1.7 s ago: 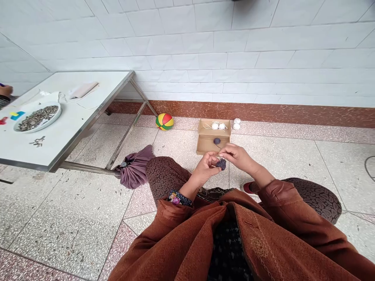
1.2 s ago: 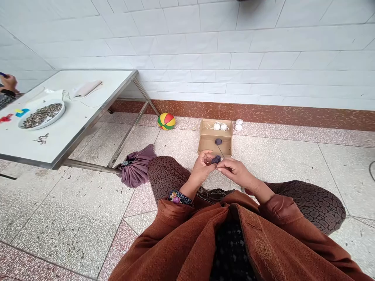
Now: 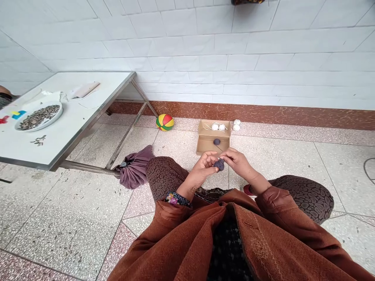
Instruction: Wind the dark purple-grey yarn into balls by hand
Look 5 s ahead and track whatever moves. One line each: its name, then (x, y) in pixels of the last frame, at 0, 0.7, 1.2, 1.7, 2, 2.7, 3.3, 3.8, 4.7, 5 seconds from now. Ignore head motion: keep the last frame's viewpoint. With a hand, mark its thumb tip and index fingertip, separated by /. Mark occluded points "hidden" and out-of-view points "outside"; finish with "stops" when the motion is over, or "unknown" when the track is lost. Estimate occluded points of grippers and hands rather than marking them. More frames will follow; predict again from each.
left hand: (220, 169)/(217, 154) (222, 172)/(219, 156) (218, 166)/(211, 155) (216, 164)/(211, 153) (218, 166)/(212, 155) (216, 165)/(210, 155) (219, 166)/(218, 161) (218, 164)/(217, 157) (221, 169)/(223, 159) (216, 164)/(216, 155)
right hand: (221, 156)/(220, 160) (222, 155)/(221, 158) (215, 173)/(214, 175) (219, 166)/(219, 170) (217, 172)/(215, 174) (216, 172)/(215, 175) (223, 161)/(222, 163) (221, 165)/(220, 168) (223, 160)/(224, 164) (222, 164)/(220, 166)

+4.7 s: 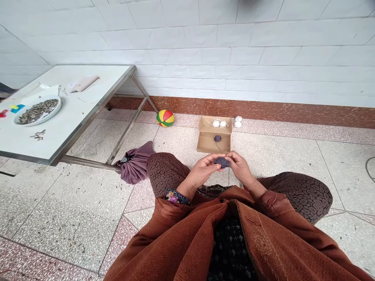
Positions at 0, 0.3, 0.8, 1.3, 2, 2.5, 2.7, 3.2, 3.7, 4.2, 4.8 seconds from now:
dark purple-grey yarn ball: (222, 162) (217, 157) (218, 163) (217, 160) (218, 161) (213, 158) (218, 163) (210, 157) (210, 156) (217, 162) (215, 163)
left hand: (222, 166)/(224, 156) (217, 161)/(217, 152) (220, 169)/(216, 161) (218, 163)/(213, 157) (218, 165)/(213, 151) (214, 160)/(207, 150) (219, 168)/(213, 152) (211, 159)/(204, 150) (210, 158)/(204, 148) (217, 165)/(213, 151) (216, 166)/(211, 150)
right hand: (224, 157)/(225, 161) (223, 162)/(220, 163) (221, 161)/(219, 162) (219, 166)/(219, 169) (220, 159)/(219, 163) (216, 171)/(214, 173) (219, 159)/(217, 160) (214, 171)/(212, 173) (213, 165)/(212, 169) (218, 153)/(216, 156) (216, 155)/(215, 158)

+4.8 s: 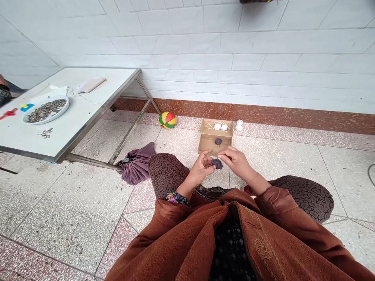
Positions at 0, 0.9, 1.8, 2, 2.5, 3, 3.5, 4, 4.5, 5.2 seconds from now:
dark purple-grey yarn ball: (217, 164) (212, 157) (219, 165) (221, 165) (214, 157) (214, 161) (217, 162) (214, 163) (222, 166) (215, 163)
left hand: (218, 167)/(213, 151) (213, 161)/(212, 152) (222, 166)/(222, 160) (222, 168)/(222, 155) (215, 160)/(215, 153) (217, 166)/(212, 154) (218, 167)/(218, 158) (219, 169)/(217, 158) (224, 170)/(221, 156) (220, 168)/(215, 156)
right hand: (218, 156)/(217, 159) (214, 168)/(213, 171) (220, 159)/(217, 162) (222, 157)/(221, 160) (219, 163)/(218, 165) (218, 167)/(216, 169) (219, 165)/(220, 169) (217, 164)/(214, 166) (221, 156)/(219, 158) (217, 166)/(216, 168)

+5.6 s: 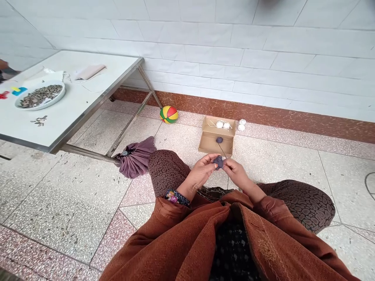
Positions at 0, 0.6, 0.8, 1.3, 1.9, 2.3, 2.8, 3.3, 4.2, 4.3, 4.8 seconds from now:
dark purple-grey yarn ball: (218, 162) (222, 169) (218, 160) (218, 151) (216, 147) (224, 155) (226, 147) (228, 153) (227, 157) (230, 163) (220, 154)
left hand: (219, 166)/(219, 156) (222, 176)/(223, 158) (219, 164)/(216, 151) (222, 155)/(218, 145) (219, 148)/(213, 142) (227, 159)/(225, 144) (227, 150)/(223, 137) (230, 158)/(227, 143) (229, 163)/(226, 150) (231, 169)/(231, 154) (222, 158)/(217, 146)
right hand: (221, 164)/(220, 168) (222, 160)/(221, 163) (222, 164)/(220, 167) (220, 154)/(218, 158) (218, 162)/(217, 166) (224, 148)/(222, 151) (226, 158)/(223, 161) (235, 167)/(230, 167) (231, 163)/(227, 164) (234, 156)/(230, 158) (219, 176)/(218, 178)

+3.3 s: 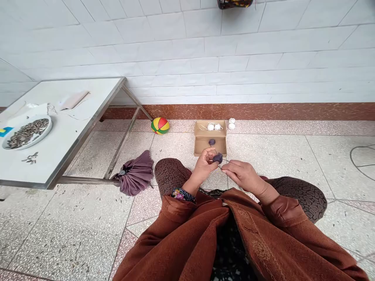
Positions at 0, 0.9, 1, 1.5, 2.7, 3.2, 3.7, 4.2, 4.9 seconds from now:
dark purple-grey yarn ball: (218, 158) (218, 161) (221, 167) (211, 160) (221, 170) (214, 165) (216, 166) (214, 167) (214, 163)
left hand: (220, 163)/(216, 149) (220, 167)/(216, 155) (222, 173)/(220, 158) (213, 164)/(207, 153) (221, 176)/(219, 160) (217, 169)/(211, 157) (216, 171)/(214, 158) (219, 174)/(214, 159) (213, 166)/(211, 160)
right hand: (224, 172)/(221, 171) (221, 167)/(219, 169) (223, 160)/(221, 162) (213, 180)/(213, 182) (223, 162)/(221, 164) (218, 175)/(215, 176) (220, 166)/(219, 170) (218, 171)/(217, 171) (219, 169)/(217, 171)

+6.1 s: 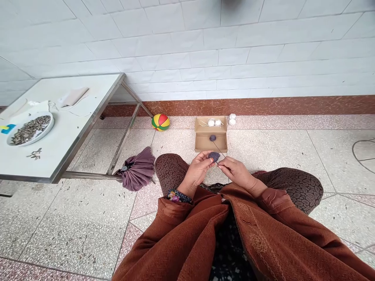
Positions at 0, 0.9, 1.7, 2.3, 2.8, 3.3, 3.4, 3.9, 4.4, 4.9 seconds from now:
dark purple-grey yarn ball: (214, 156) (214, 158) (215, 159) (220, 165) (215, 160) (215, 159) (213, 157) (216, 160) (216, 162) (212, 156)
left hand: (215, 160)/(213, 153) (214, 161)/(211, 156) (215, 163)/(213, 156) (220, 169)/(219, 156) (216, 165)/(214, 156) (214, 161)/(214, 154) (213, 161)/(213, 153) (215, 164)/(216, 152) (218, 166)/(214, 152) (213, 159)/(210, 151)
right hand: (220, 166)/(217, 168) (219, 165)/(218, 168) (218, 166)/(218, 168) (221, 157)/(219, 159) (219, 168)/(216, 169) (218, 166)/(218, 170) (218, 171)/(218, 174) (217, 155)/(217, 158) (217, 160)/(216, 161) (216, 173)/(215, 175)

